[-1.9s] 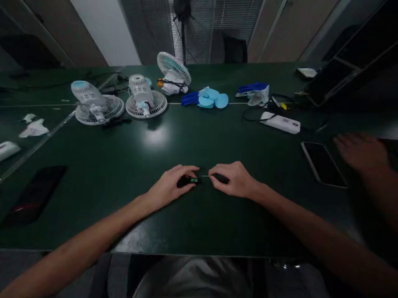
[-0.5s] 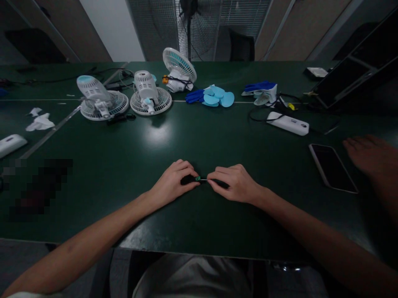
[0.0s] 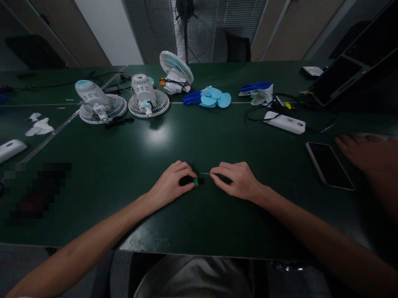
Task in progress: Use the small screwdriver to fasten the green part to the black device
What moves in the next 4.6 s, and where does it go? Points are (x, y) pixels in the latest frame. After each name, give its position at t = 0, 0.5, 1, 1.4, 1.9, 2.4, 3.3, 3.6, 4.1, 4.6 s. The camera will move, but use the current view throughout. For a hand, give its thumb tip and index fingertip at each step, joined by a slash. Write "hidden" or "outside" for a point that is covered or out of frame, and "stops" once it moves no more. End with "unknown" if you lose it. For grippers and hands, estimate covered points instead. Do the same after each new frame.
small black device: (190, 180) (190, 178) (190, 177) (179, 186) (121, 154) (125, 151) stops
left hand: (196, 184)/(198, 180) (193, 180)/(197, 175) (195, 181)/(197, 176) (177, 193)/(184, 188) (128, 156)/(127, 150) (123, 151)/(127, 146) (124, 150)/(123, 143) (126, 152)/(125, 143) (127, 154)/(126, 144) (128, 155)/(131, 149)

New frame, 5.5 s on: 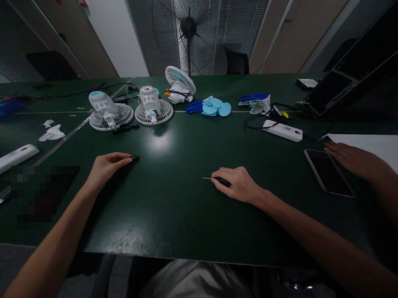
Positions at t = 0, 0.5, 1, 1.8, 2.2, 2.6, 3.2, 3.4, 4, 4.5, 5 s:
small black device: (131, 160) (135, 159) (193, 182) (191, 184) (193, 184) (190, 180) (162, 182) (162, 183) (175, 201) (131, 161) (131, 160)
small green part: hidden hidden (199, 182) (199, 184) (194, 185) (190, 186) (183, 188) (183, 188) hidden hidden hidden
left hand: (134, 160)/(131, 156) (136, 160)/(139, 156) (198, 186)/(199, 183) (199, 188)/(201, 184) (199, 188)/(201, 183) (196, 183)/(198, 179) (168, 185)/(169, 182) (168, 185)/(168, 182) (176, 204)/(186, 199) (136, 163)/(136, 158) (128, 161)/(128, 158)

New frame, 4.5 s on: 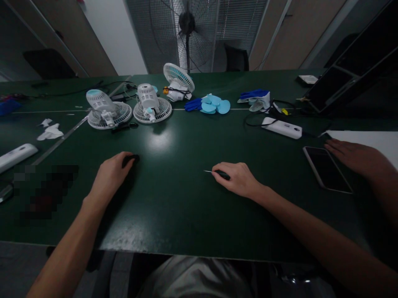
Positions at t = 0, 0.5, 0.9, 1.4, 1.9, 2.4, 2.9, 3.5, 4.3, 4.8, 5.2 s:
small black device: (130, 160) (130, 159) (130, 158) (131, 160) (131, 159) (131, 159) (132, 159) (193, 176) stops
left hand: (135, 161)/(135, 156) (127, 160)/(127, 156) (127, 159)/(125, 159) (133, 157)/(135, 153) (133, 157)/(135, 153) (134, 158)/(135, 154) (134, 158)/(133, 156) (200, 180)/(202, 174) stops

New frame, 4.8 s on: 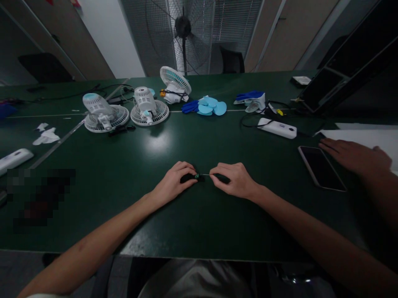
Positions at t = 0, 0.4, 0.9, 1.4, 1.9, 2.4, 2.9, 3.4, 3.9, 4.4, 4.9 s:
small black device: (190, 178) (189, 178) (179, 170) (162, 172) (167, 172) (171, 171) (111, 156) stops
small green part: (197, 175) (196, 176) (185, 177) (174, 178) hidden hidden hidden hidden hidden hidden hidden
left hand: (196, 181)/(198, 177) (196, 181)/(197, 178) (183, 173)/(185, 168) (166, 174)/(167, 167) (174, 181)/(173, 178) (170, 182)/(172, 181) (119, 157)/(116, 151) (106, 152)/(103, 149) (109, 155)/(110, 149) (112, 154)/(112, 150) (113, 154)/(111, 151)

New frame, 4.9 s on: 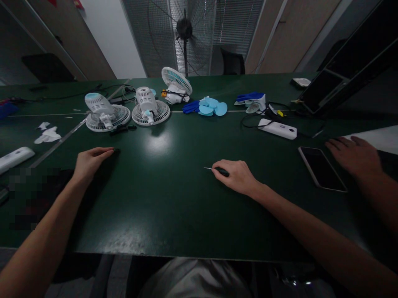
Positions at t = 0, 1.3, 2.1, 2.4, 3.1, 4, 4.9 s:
small black-handled screwdriver: (218, 170) (217, 170) (218, 170) (218, 170) (211, 188) (210, 189) (208, 180)
small black device: (113, 153) (113, 153) (129, 154) (183, 187) (184, 189) stops
small green part: hidden hidden (136, 150) (188, 186) stops
left hand: (114, 153)/(112, 150) (120, 152)/(117, 149) (137, 155)/(135, 150) (189, 189)/(192, 183) (191, 192)/(192, 188) stops
right hand: (215, 172)/(212, 169) (215, 172)/(212, 169) (215, 172)/(212, 169) (215, 172)/(212, 169) (208, 191)/(206, 188) (206, 191)/(204, 189) (206, 182)/(202, 178)

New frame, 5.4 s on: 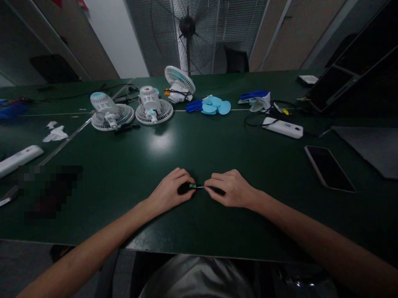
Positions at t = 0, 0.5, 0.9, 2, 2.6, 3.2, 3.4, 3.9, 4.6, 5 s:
small black device: (187, 188) (187, 187) (189, 187) (161, 170) (145, 168) (130, 166) (128, 168) (125, 165) (132, 168) hidden
small green part: (193, 186) (192, 186) hidden hidden hidden hidden (141, 163) (141, 163) (135, 158) (131, 155)
left hand: (194, 190)/(195, 186) (194, 191)/(194, 186) (195, 191)/(195, 187) (174, 201)/(187, 190) (151, 171)/(158, 161) (139, 164)/(139, 157) (136, 171)/(136, 163) (134, 167)/(125, 164) (144, 166)/(144, 165) (130, 159)/(128, 155)

